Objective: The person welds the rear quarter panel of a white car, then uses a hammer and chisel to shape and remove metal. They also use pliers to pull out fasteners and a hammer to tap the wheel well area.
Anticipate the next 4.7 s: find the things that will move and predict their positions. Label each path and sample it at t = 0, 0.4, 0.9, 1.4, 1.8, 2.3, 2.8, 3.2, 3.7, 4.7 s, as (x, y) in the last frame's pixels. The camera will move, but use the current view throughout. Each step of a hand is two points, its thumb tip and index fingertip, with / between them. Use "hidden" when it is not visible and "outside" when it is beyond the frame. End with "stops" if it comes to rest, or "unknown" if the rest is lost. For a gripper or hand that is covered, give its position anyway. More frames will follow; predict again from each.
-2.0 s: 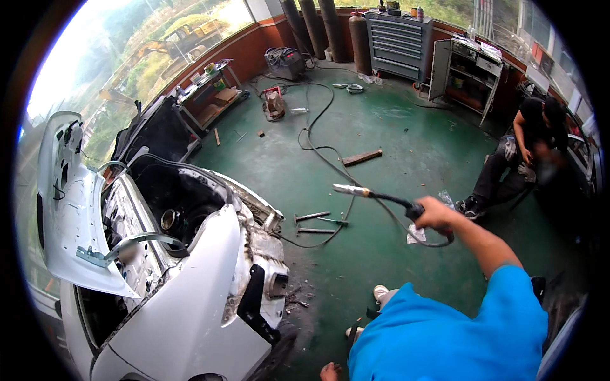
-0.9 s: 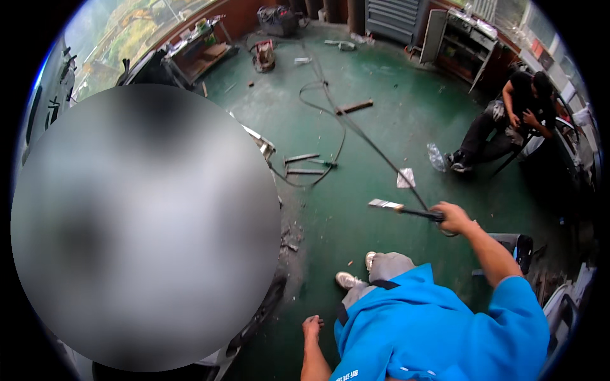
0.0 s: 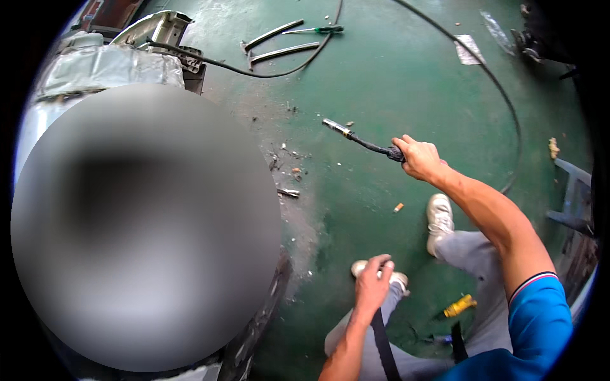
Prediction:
welding torch with red and black handle: (393, 152) (368, 115) (363, 121) stops
left hand: (388, 263)/(384, 257) (372, 247)/(364, 234) (207, 222)/(209, 209) (182, 228)/(177, 212) (189, 224)/(182, 207) (182, 220)/(173, 202) (179, 221)/(172, 207) (175, 228)/(176, 220) (175, 227)/(180, 226) (180, 233)/(191, 242)
right hand: (408, 157)/(399, 144) (379, 124)/(376, 107) (371, 135)/(371, 110) (337, 119)/(332, 101) (189, 194)/(184, 189) (184, 203)/(181, 192) (189, 205)/(188, 199) (204, 201)/(199, 196) (278, 104)/(280, 103) (299, 59)/(297, 53)

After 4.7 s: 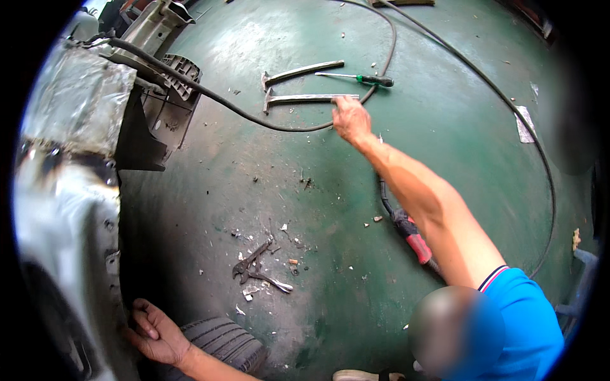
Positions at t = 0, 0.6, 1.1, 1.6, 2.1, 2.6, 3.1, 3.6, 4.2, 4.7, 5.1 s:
steel body hammer: (310, 98) (306, 104) (303, 171) (211, 333) (198, 346) (201, 346) (219, 335) (210, 350) (194, 366) (191, 379) (240, 330)
left hand: (125, 321)/(137, 335) (129, 327)/(130, 309) (128, 332)/(129, 323) (121, 320)/(141, 339) (118, 322)/(139, 339) (126, 339)/(130, 321) (123, 338)/(116, 314) (121, 345)/(114, 324) (123, 342)/(117, 322) (125, 351)/(121, 329) (128, 338)/(127, 310)
right hand: (335, 110)/(334, 102) (332, 120)/(336, 115) (290, 211)/(305, 217) (204, 362)/(216, 356) (195, 366)/(209, 369) (195, 363)/(206, 366) (210, 352)/(224, 355) (206, 370)/(222, 371) outside outside (211, 330)/(220, 333)

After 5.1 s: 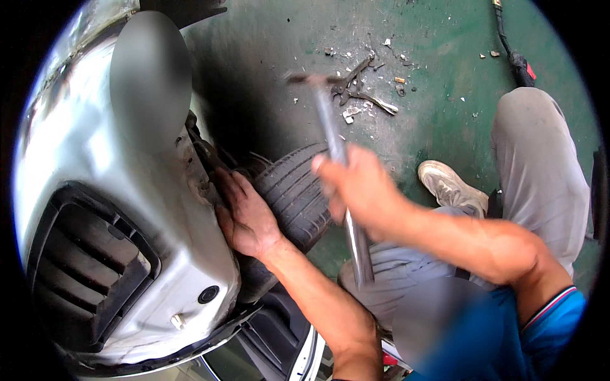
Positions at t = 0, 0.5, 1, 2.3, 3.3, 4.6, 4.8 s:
steel body hammer: (340, 164) (345, 157) (312, 194) (335, 174) (290, 191) (264, 170) (276, 138)
left hand: (215, 205)/(212, 176) (213, 209)/(209, 180) (215, 215)/(211, 186) (224, 219)/(210, 219) (225, 217)/(213, 216) (211, 234)/(210, 225) (209, 236)/(208, 224)
right hand: (306, 168)/(316, 171) (319, 145)/(326, 157) (296, 216)/(309, 216) (312, 174)/(320, 180) (292, 214)/(295, 200) (281, 177)/(280, 170) (290, 149)/(292, 142)

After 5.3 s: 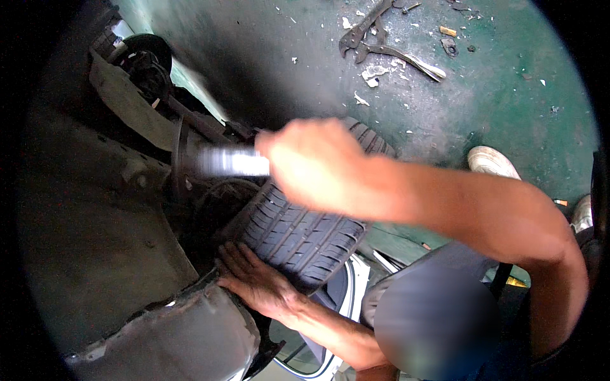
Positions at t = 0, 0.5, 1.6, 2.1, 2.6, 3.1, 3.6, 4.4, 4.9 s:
steel body hammer: (267, 162) (267, 185) (233, 151) (223, 215) (246, 254) (227, 128) (247, 222) (275, 157) (257, 324)
left hand: (216, 283)/(216, 255) (217, 289)/(215, 258) (224, 297)/(225, 268) (218, 279)/(221, 246) (222, 290)/(224, 259) (218, 283)/(221, 255) (218, 286)/(222, 256) (229, 308)/(227, 280) (227, 288)/(231, 262)
right hand: (289, 187)/(285, 176) (278, 214)/(290, 195) (251, 187)/(256, 176) (252, 219)/(250, 204) (275, 263)/(277, 243) (254, 149)/(253, 142) (286, 228)/(279, 213) (268, 187)/(288, 189) (263, 361)/(249, 326)

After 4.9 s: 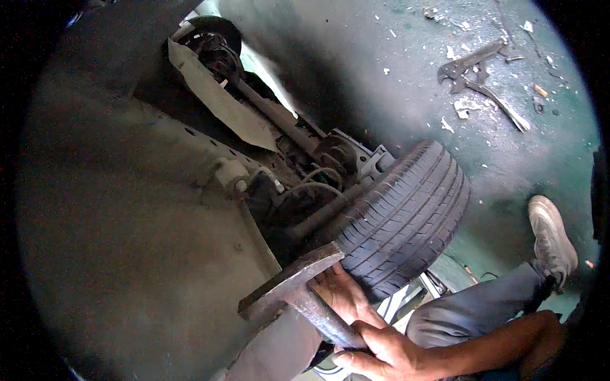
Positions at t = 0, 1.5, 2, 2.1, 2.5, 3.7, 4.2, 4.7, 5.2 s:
steel body hammer: (338, 331) (323, 213) (342, 157) (341, 106) (340, 141) (337, 341) (373, 303) (401, 290) (337, 352)
left hand: (298, 287)/(302, 260) (303, 273)/(305, 243) (303, 274)/(302, 246) (303, 273)/(302, 245) (302, 275)/(302, 246) (299, 281)/(302, 252) (303, 279)/(304, 252) (311, 259)/(310, 240) (305, 269)/(307, 245)
right hand: (338, 363)/(328, 331) (354, 195)/(350, 183) (369, 172)/(364, 155) (366, 134)/(367, 118) (371, 172)/(364, 160) (336, 361)/(323, 319) (366, 319)/(366, 320) (380, 310)/(379, 313) (366, 328)/(367, 320)

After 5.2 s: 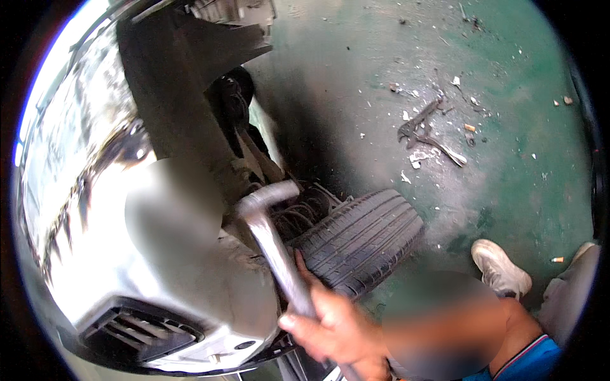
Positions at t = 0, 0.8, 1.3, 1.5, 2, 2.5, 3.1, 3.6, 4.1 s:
steel body hammer: (297, 293) (349, 238) (357, 241) (357, 248) (342, 289) (385, 214) (340, 202) (341, 201) (358, 195)
left hand: (274, 266)/(278, 254) (270, 260)/(276, 246) (277, 260)/(278, 248) (276, 257)/(275, 245) (280, 247)/(269, 237) (280, 239)/(264, 234) (277, 239)/(262, 236) (274, 238)/(260, 234) (276, 236)/(264, 231)
right hand: (324, 257)/(325, 269) (328, 255)/(332, 253) (339, 250)/(348, 254) (338, 252)/(348, 260) (326, 301)/(340, 302) (379, 230)/(388, 218) (340, 213)/(351, 205) (347, 215)/(354, 203) (347, 211)/(352, 195)

